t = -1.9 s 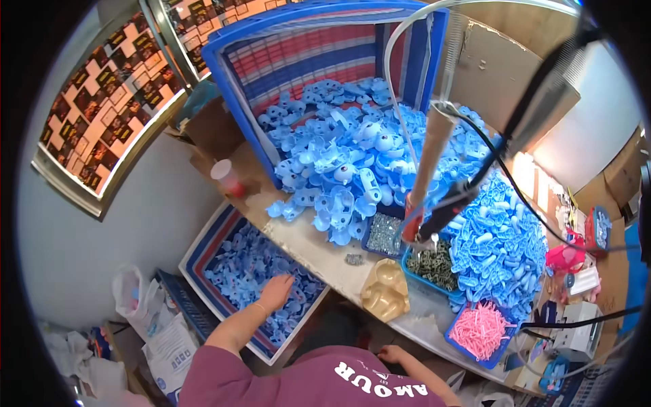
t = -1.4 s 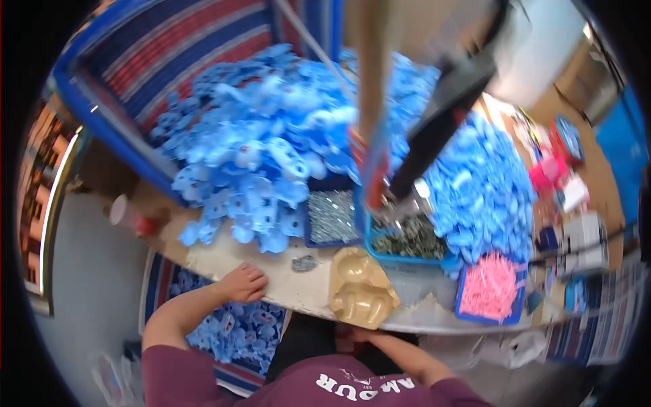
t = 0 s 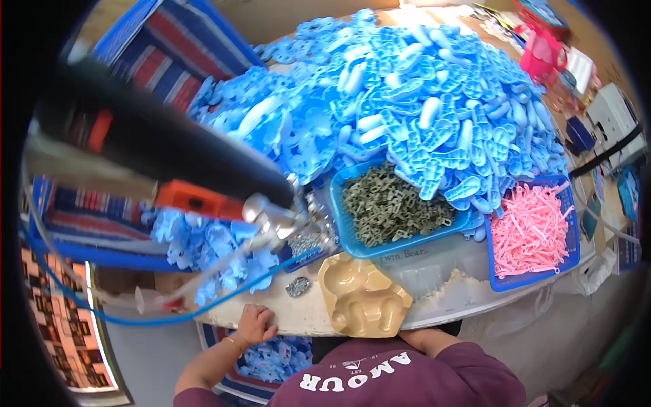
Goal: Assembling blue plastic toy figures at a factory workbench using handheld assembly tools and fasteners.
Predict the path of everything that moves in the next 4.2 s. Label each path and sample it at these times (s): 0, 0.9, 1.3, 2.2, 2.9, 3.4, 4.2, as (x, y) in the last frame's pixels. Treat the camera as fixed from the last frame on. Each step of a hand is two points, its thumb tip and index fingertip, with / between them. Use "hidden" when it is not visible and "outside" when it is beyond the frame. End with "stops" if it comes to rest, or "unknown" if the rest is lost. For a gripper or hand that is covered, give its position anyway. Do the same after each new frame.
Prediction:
blue toy leg piece: hidden (450, 155) (379, 274) (357, 309) (385, 325) stops
blue toy leg piece: hidden hidden hidden (400, 220) (356, 315) (358, 325) (358, 325)
blue toy body shell: hidden hidden hidden hidden hidden (233, 249) (367, 297)
left hand: (274, 327)/(269, 313) (331, 325)/(330, 325) (380, 307)/(383, 292) (362, 326)/(368, 321) (364, 345)/(371, 342) (248, 266)/(236, 258) (359, 333)/(365, 310)

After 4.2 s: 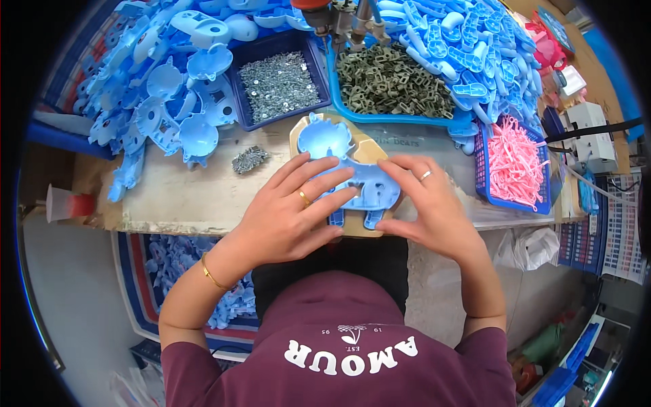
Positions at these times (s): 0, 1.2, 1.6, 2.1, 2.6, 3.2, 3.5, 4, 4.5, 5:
olive green plastic clip: hidden hidden (407, 71) (402, 142) (367, 162) (363, 157) (368, 147) (356, 157) (354, 180) (329, 181)
pink plastic lever: hidden hidden hidden hidden hidden (539, 143) (458, 141) (371, 165) (363, 186) (339, 189)
left hand: (333, 229)/(354, 189) (358, 211)/(358, 170) (361, 191)/(369, 165) (387, 143)/(397, 128) (360, 170)/(362, 164) (352, 149)/(359, 160) (363, 143)/(363, 147) (359, 146)/(356, 161) (353, 163)/(357, 169) (313, 174)/(316, 163)
right hand: (385, 222)/(384, 165) (417, 115)/(413, 99) (414, 80)/(405, 69) (401, 150)/(391, 133) (506, 157)/(505, 146) (547, 140)/(541, 137) (481, 153)/(478, 133) (388, 179)/(387, 163) (370, 192)/(364, 179) (343, 193)/(346, 185)

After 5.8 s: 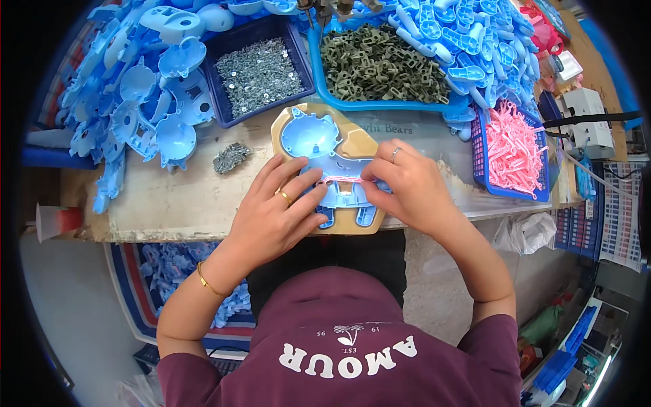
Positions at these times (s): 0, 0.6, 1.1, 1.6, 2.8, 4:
orange electric screwdriver: hidden hidden hidden hidden outside (437, 23)
blue toy body shell: (334, 171) (331, 192) (330, 170) (330, 170) (330, 170) (348, 181)
left hand: (318, 218)/(321, 189) (313, 180)/(311, 155) (307, 156)/(302, 147) (291, 135)/(289, 129) (322, 150)/(310, 138) (350, 183)/(341, 169)
right hand: (369, 182)/(374, 178) (255, 61)/outside unknown

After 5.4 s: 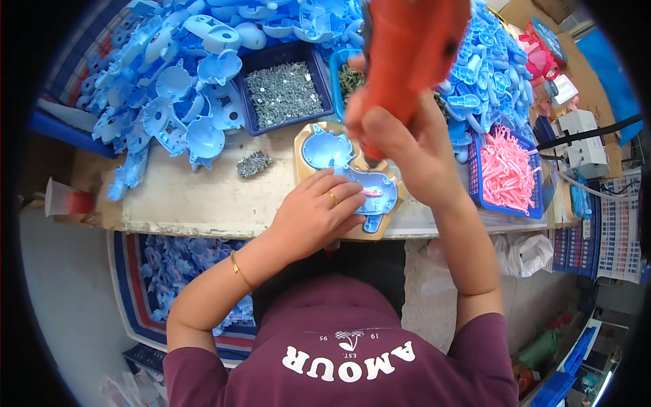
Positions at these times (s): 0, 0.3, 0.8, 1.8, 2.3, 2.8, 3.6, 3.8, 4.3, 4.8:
orange electric screwdriver: (405, 61) outside stops
black pneumatic tool with metal nozzle: hidden hidden (431, 23) (429, 83) (435, 63) (363, 13) stops
blue toy leg piece: (371, 223) (371, 223) (371, 223) (371, 223) (371, 223) (285, 319) hidden hidden hidden hidden
blue toy leg piece: (336, 223) (336, 223) (336, 223) (336, 223) (336, 223) (233, 319) hidden hidden hidden hidden
blue toy body shell: (356, 183) (351, 182) (348, 181) (344, 190) (351, 188) (258, 271) hidden hidden hidden hidden
pink plastic lever: (370, 192) (370, 192) (370, 192) (370, 192) (370, 192) (268, 282) hidden hidden hidden hidden
blue toy leg piece: hidden hidden hidden hidden hidden hidden (370, 183) (363, 192) (373, 204) (373, 221)
blue toy leg piece: hidden hidden hidden hidden hidden hidden hidden hidden (410, 142) (337, 206)
left hand: (357, 218)/(361, 197) (321, 215)/(327, 197) (328, 204)/(329, 178) (339, 217)/(325, 176) (338, 216)/(330, 179) (237, 308)/(240, 282) (348, 215)/(363, 196) (348, 226)/(362, 208) (369, 239)/(378, 217) (335, 265)/(350, 255)
right hand: (357, 116)/(355, 87) (509, 25)/(479, 2) outside (390, 4)/outside (372, 1)/outside (474, 39)/(473, 32) (439, 115)/(440, 106) (473, 79)/(487, 82) (423, 153)/(423, 138) (339, 197)/(330, 184)

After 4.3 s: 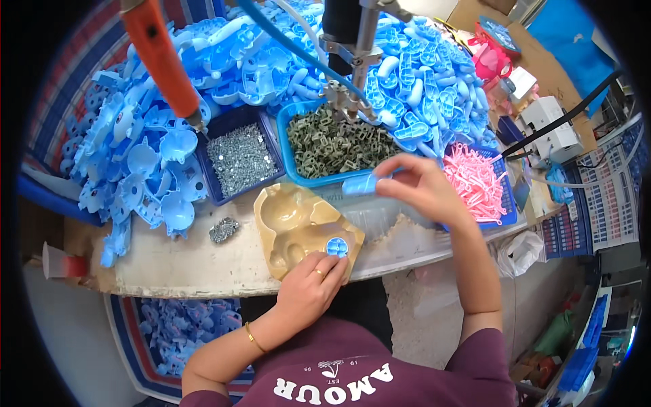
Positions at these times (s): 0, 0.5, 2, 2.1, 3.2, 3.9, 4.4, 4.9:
blue toy leg piece: (337, 248) (337, 266) stops
blue toy leg piece: (360, 185) (305, 255) hidden hidden hidden (304, 271) stops
blue toy body shell: (189, 181) (189, 181) (303, 229) (301, 227) (317, 230) (310, 236) stops
olive green plastic clip: hidden hidden hidden hidden (339, 145) (368, 132) (326, 217) (321, 222)
left hand: (341, 279)/(346, 259) (312, 308)/(323, 298) (332, 276)/(350, 252) (335, 275)/(352, 250) (328, 261)/(324, 223) (334, 217)/(336, 189) (319, 213)/(320, 211) (313, 215)/(318, 212)
right hand: (378, 190)/(377, 175) (306, 245)/(295, 235) (360, 199)/(355, 190) (361, 202)/(356, 193) (334, 149)/(338, 140) (369, 133)/(368, 132) (402, 188)/(403, 178) (467, 151)/(463, 148)

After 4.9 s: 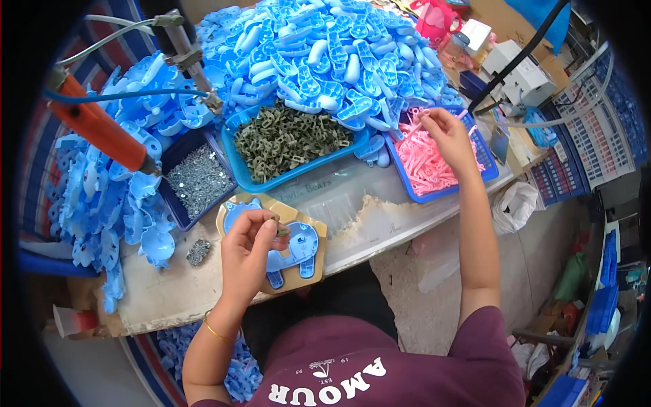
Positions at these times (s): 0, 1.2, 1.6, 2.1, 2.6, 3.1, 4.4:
orange electric screwdriver: (100, 124) (100, 124) (100, 124) (100, 124) (100, 124) (100, 124) (200, 88)
blue toy body shell: (282, 244) (282, 244) (282, 244) (282, 244) (265, 240) (273, 237) (233, 256)
olive green plastic clip: (280, 228) (253, 241) (246, 254) (247, 254) (251, 258) (253, 254) (227, 263)
pink plastic lever: (418, 124) (276, 234) (272, 248) (269, 253) (267, 252) (281, 244) (274, 251)
left hand: (269, 223)/(275, 218) (267, 222)/(272, 229) (255, 234)/(265, 234) (244, 251)/(243, 244) (277, 275)/(268, 258) (276, 276)/(268, 258) (210, 191)/(208, 189)
right hand: (421, 117)/(418, 116) (286, 236)/(285, 218) (284, 247)/(279, 238) (279, 253)/(278, 245) (288, 249)/(277, 245) (306, 240)/(308, 234) (173, 158)/(172, 116)

